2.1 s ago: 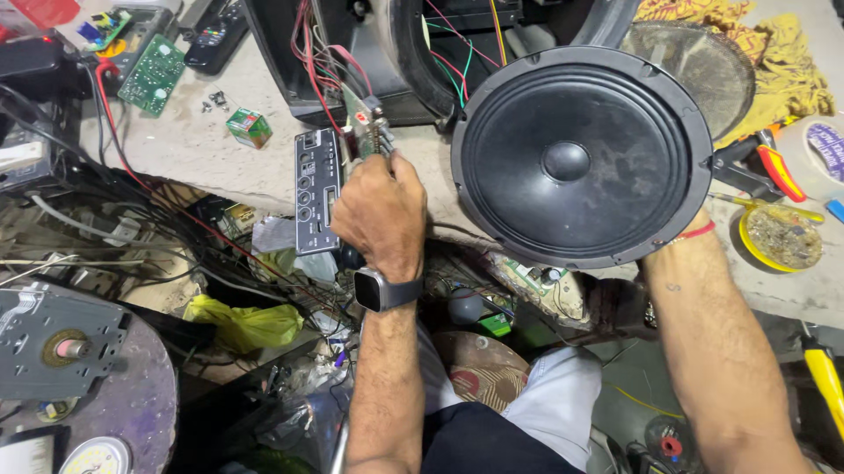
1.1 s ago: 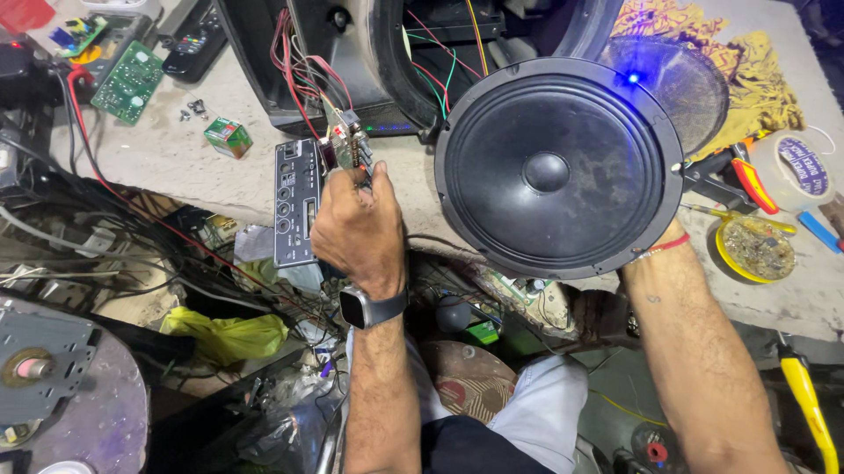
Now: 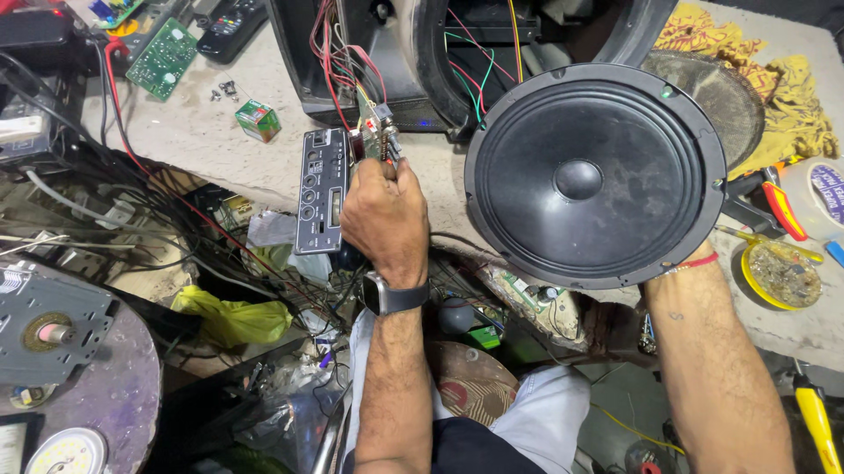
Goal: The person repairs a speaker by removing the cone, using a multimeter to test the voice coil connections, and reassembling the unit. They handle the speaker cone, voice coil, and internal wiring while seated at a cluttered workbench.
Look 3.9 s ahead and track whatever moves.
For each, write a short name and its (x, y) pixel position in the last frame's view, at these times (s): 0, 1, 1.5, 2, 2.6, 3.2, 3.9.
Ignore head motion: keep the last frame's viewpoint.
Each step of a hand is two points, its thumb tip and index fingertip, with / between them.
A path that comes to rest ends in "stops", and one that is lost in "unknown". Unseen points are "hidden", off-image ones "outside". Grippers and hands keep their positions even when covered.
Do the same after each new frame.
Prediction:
black round speaker driver: (593, 176) (593, 174) (593, 176) (592, 177) (592, 176) (592, 173) (585, 192)
left hand: (405, 162)/(390, 176) (410, 162)/(392, 175) (410, 163)/(395, 175) (405, 162)/(394, 175) (408, 161)/(395, 176) (399, 163)/(392, 179) (427, 186)/(417, 191)
right hand: (666, 116)/(623, 105) (670, 119)/(627, 112) (672, 120)/(627, 114) (675, 121)/(627, 116) (673, 121)/(626, 119) (674, 123)/(622, 122) (607, 140)/(612, 118)

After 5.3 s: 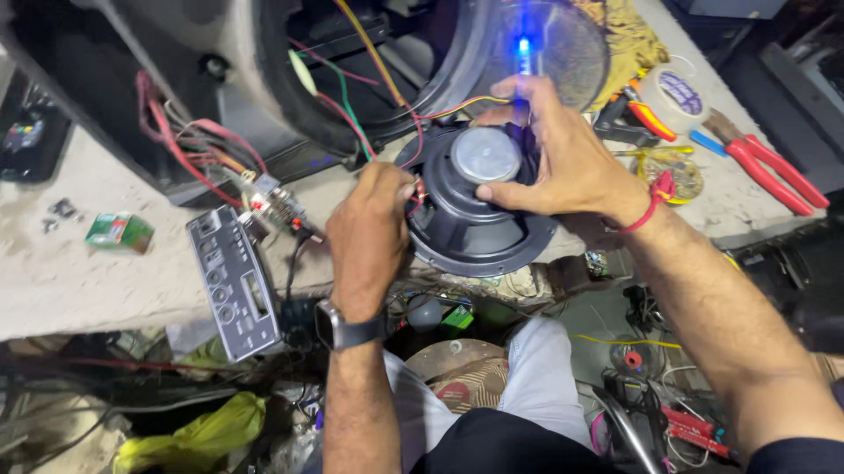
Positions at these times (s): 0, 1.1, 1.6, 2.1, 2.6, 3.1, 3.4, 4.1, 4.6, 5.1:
yellow soldering iron: (735, 283) (735, 283) (735, 283) (735, 283) (703, 286) (651, 290) (603, 259) (615, 162) (578, 93) (615, 67)
left hand: (406, 188)/(411, 182) (396, 185)/(402, 176) (402, 189)/(405, 178) (410, 196)/(412, 183) (412, 195)/(411, 187) (424, 195)/(420, 189) (424, 196)/(421, 189) stops
right hand: (495, 191)/(514, 93) (544, 131)/(544, 121) (600, 193)/(615, 182) (769, 290)/(722, 287) (783, 299)/(783, 290) (589, 281)/(599, 255) (537, 253)/(545, 226) (552, 170)/(575, 168) (505, 112)/(556, 126) (579, 58)/(607, 83)

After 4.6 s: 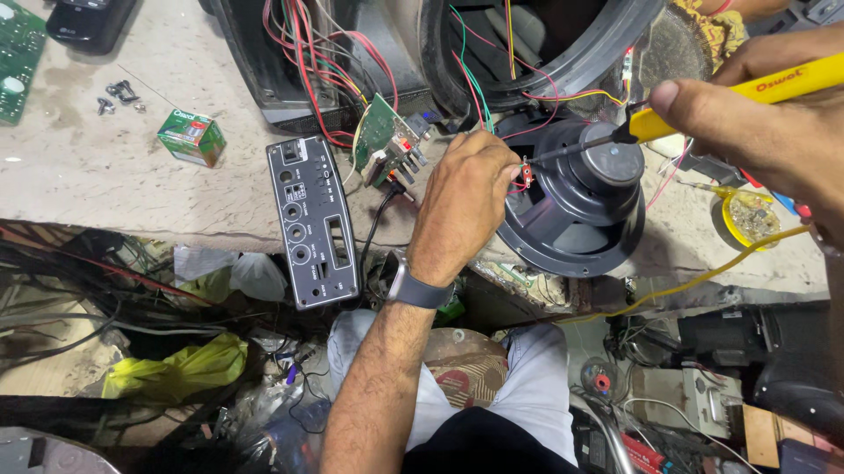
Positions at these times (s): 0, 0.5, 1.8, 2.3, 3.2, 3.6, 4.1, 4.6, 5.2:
yellow soldering iron: (725, 101) (753, 87) (751, 137) (745, 120) (772, 82) (735, 98) (722, 92) (704, 59) (753, 58)
left hand: (516, 171)/(517, 162) (512, 167)/(511, 161) (511, 193)/(517, 178) (512, 192)/(518, 179) (508, 178)/(513, 163) (506, 177)/(511, 168) stops
right hand: (663, 99)/(699, 128) (740, 65)/(747, 101) (698, 120)/(711, 146) (687, 103)/(711, 144) (755, 59)/(776, 108) (694, 86)/(721, 123) (670, 78)/(702, 119) (643, 58)/(679, 89) (716, 47)/(725, 66)

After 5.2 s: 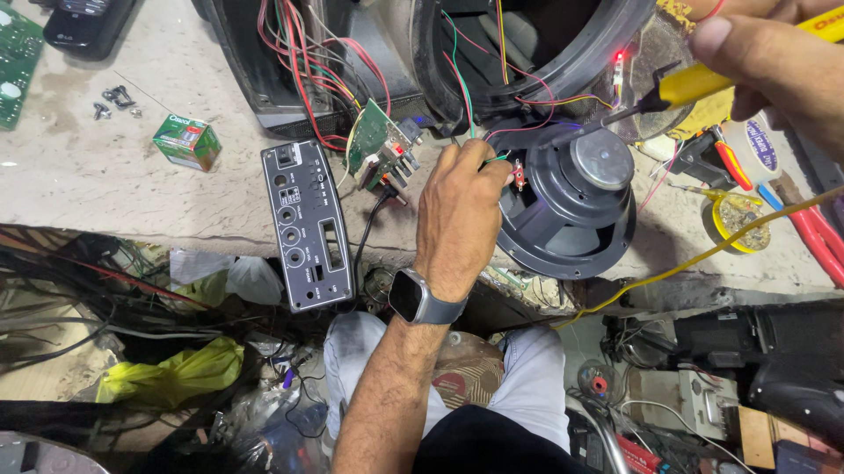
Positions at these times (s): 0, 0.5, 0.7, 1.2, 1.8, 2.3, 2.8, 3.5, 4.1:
yellow soldering iron: (738, 63) (760, 98) (763, 106) (759, 115) (762, 117) (768, 128) (767, 135) (733, 142) (718, 128)
left hand: (504, 180)/(504, 172) (499, 182)/(508, 169) (501, 183)/(510, 171) (504, 181)/(508, 172) (505, 183)/(508, 168) (486, 191)/(502, 165) (484, 205)/(506, 173) stops
right hand: (702, 52)/(712, 71) (751, 82)/(776, 113) (762, 86)/(776, 127) (775, 92)/(780, 134) (783, 97)/(777, 129) (793, 102)/(781, 141) (757, 121)/(759, 147) (674, 129)/(701, 152) (669, 116)/(695, 145)

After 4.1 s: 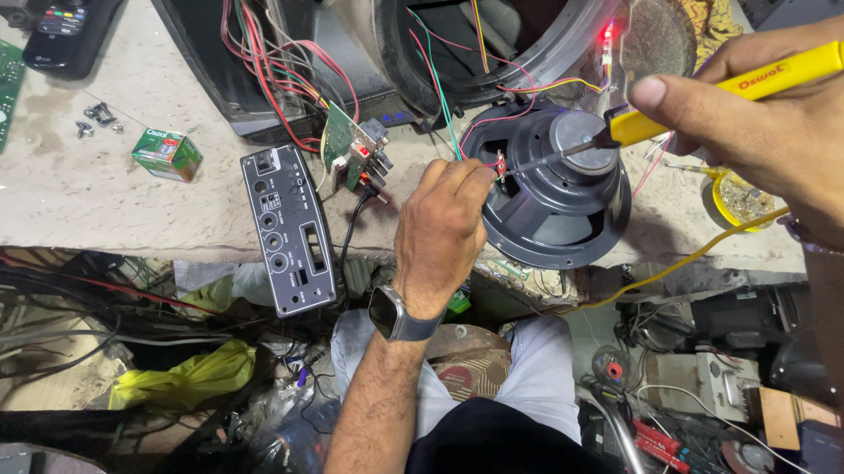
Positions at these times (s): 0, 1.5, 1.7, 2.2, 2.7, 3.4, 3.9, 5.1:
black round speaker driver: (551, 183) (551, 183) (551, 183) (551, 183) (551, 183) (544, 185) (556, 172) (563, 80)
yellow soldering iron: (692, 105) outside outside (843, 352) (785, 314) (803, 311) stops
green speaker wire: (442, 99) (360, 84) (372, 94) (451, 88) (453, 89) (436, 98) outside outside
left hand: (469, 204)/(488, 172) (377, 173)/(382, 161) (379, 176)/(384, 165) (443, 176)/(448, 171) (449, 176)/(456, 172) (459, 183)/(466, 160) (442, 202)/(421, 178) (614, 264)/(588, 239)
right hand: (644, 95)/(677, 123) outside outside outside/(832, 352) (794, 311)/(770, 316) (549, 200)/(589, 135) (546, 116)/(553, 91) outside/(554, 12)

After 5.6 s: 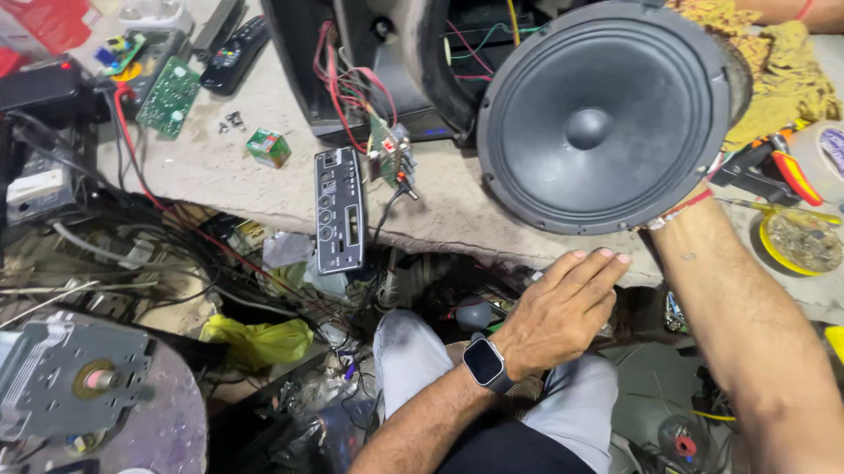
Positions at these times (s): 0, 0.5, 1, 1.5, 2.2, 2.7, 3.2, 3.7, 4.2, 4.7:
black round speaker driver: (601, 121) (610, 128) (596, 131) (599, 138) (600, 138) (597, 137) (592, 141) (593, 139) (591, 137) (589, 133)
wired amplifier circuit board with knobs: (390, 153) (390, 153) (380, 150) (370, 157) (375, 156) stops
left hand: (603, 312)/(606, 293) (568, 289)/(560, 280) (417, 179)/(398, 196) (400, 175)/(393, 193) (400, 176)/(390, 188) (405, 176)/(389, 184) (400, 169)/(398, 188) (399, 169)/(392, 183) (402, 164)/(395, 182) (418, 171)/(403, 178)
right hand: (662, 37)/(614, 57) (657, 51)/(604, 65) (655, 56)/(598, 68) (657, 56)/(595, 68) (663, 54)/(594, 65) (668, 56)/(594, 66) (671, 56)/(591, 64) (675, 55)/(588, 62) (682, 54)/(589, 61) (696, 48)/(589, 53)

